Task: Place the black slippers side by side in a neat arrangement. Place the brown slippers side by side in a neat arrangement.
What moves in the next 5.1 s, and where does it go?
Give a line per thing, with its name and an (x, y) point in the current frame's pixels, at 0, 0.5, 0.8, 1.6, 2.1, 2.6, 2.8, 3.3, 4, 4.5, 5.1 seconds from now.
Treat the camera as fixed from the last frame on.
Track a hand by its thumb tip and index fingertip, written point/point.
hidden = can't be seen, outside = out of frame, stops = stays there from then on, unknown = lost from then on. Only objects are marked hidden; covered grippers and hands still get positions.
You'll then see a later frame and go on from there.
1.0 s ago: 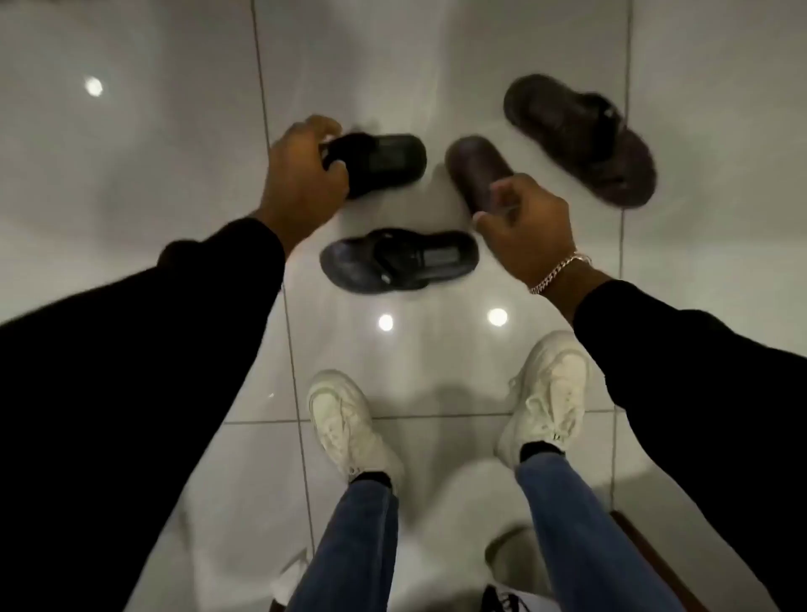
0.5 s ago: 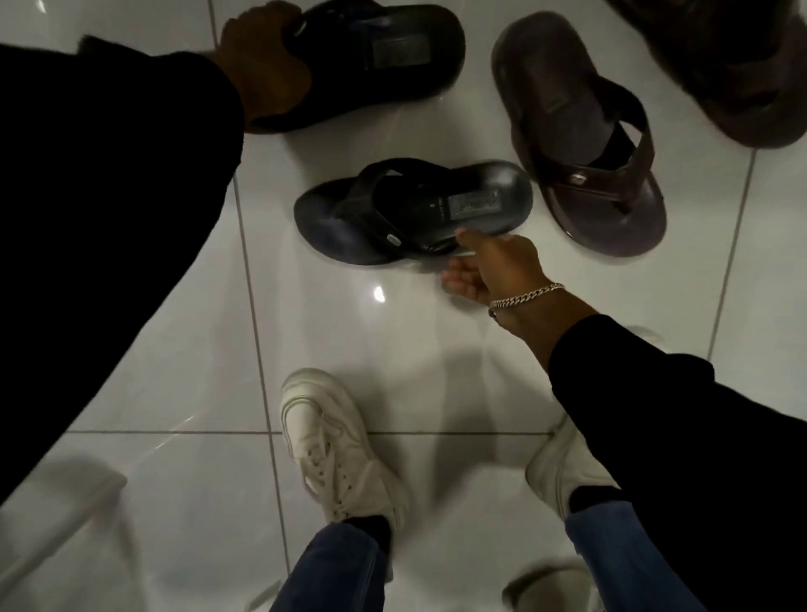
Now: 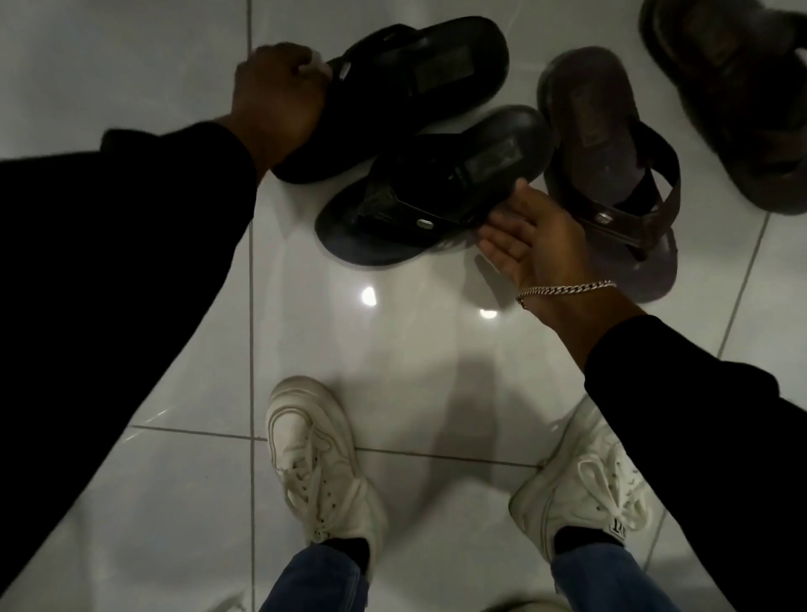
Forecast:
black flip-flop slipper: (388, 98) (372, 123) (353, 121) (265, 132) (121, 97) (117, 97) (112, 94) stops
black flip-flop slipper: (435, 187) (447, 170) (448, 154) (340, 132) (191, 98) (203, 101) (210, 106) stops
brown flip-flop slipper: (609, 173) (609, 173) (609, 173) (609, 173) (609, 173) (609, 173) (609, 173) (609, 173) (660, 176) (673, 184) (741, 94)
brown flip-flop slipper: (738, 91) (738, 91) (738, 91) (738, 91) (738, 91) (738, 91) (738, 91) (738, 91) (730, 136) (747, 168) (806, 103)
left hand: (317, 64)/(318, 63) (328, 124)/(323, 100) (286, 108)/(301, 126) (209, 112)/(221, 123) (45, 70)/(64, 108) (43, 77)/(67, 114) (35, 101)/(53, 135) (435, 183)/(422, 156) (620, 147)/(620, 166) (633, 214)/(613, 187) (663, 111)/(660, 115)
right hand: (511, 185)/(500, 200) (500, 178)/(490, 171) (519, 195)/(502, 173) (410, 179)/(388, 133) (266, 156)/(222, 106) (273, 156)/(263, 110) (305, 164)/(292, 127) (555, 144)/(537, 118) (791, 158)/(797, 159) (799, 190)/(784, 184) outside

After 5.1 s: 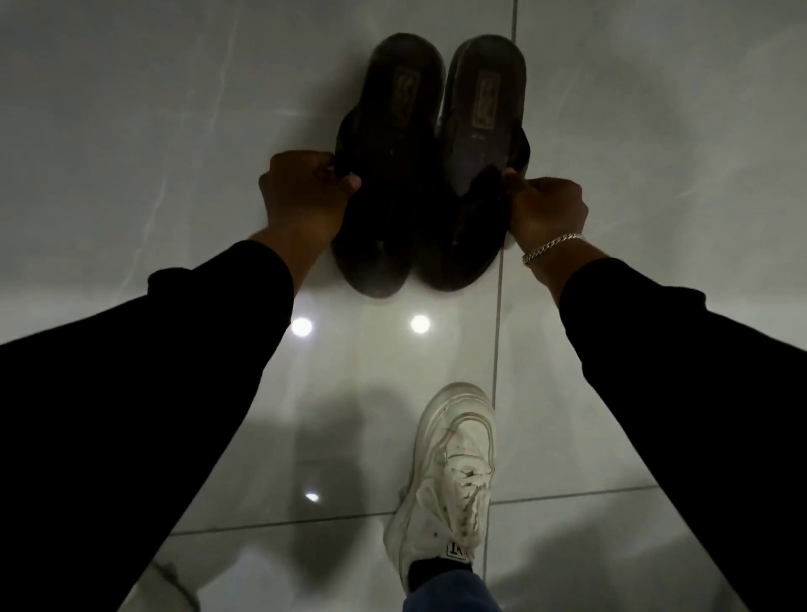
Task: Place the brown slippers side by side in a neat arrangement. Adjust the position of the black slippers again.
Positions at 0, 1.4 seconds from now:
brown flip-flop slipper: (387, 165) (260, 187)
brown flip-flop slipper: (474, 163) (313, 208)
left hand: (359, 176)/(355, 179) outside
right hand: (509, 165)/(515, 212) (27, 159)/(40, 190)

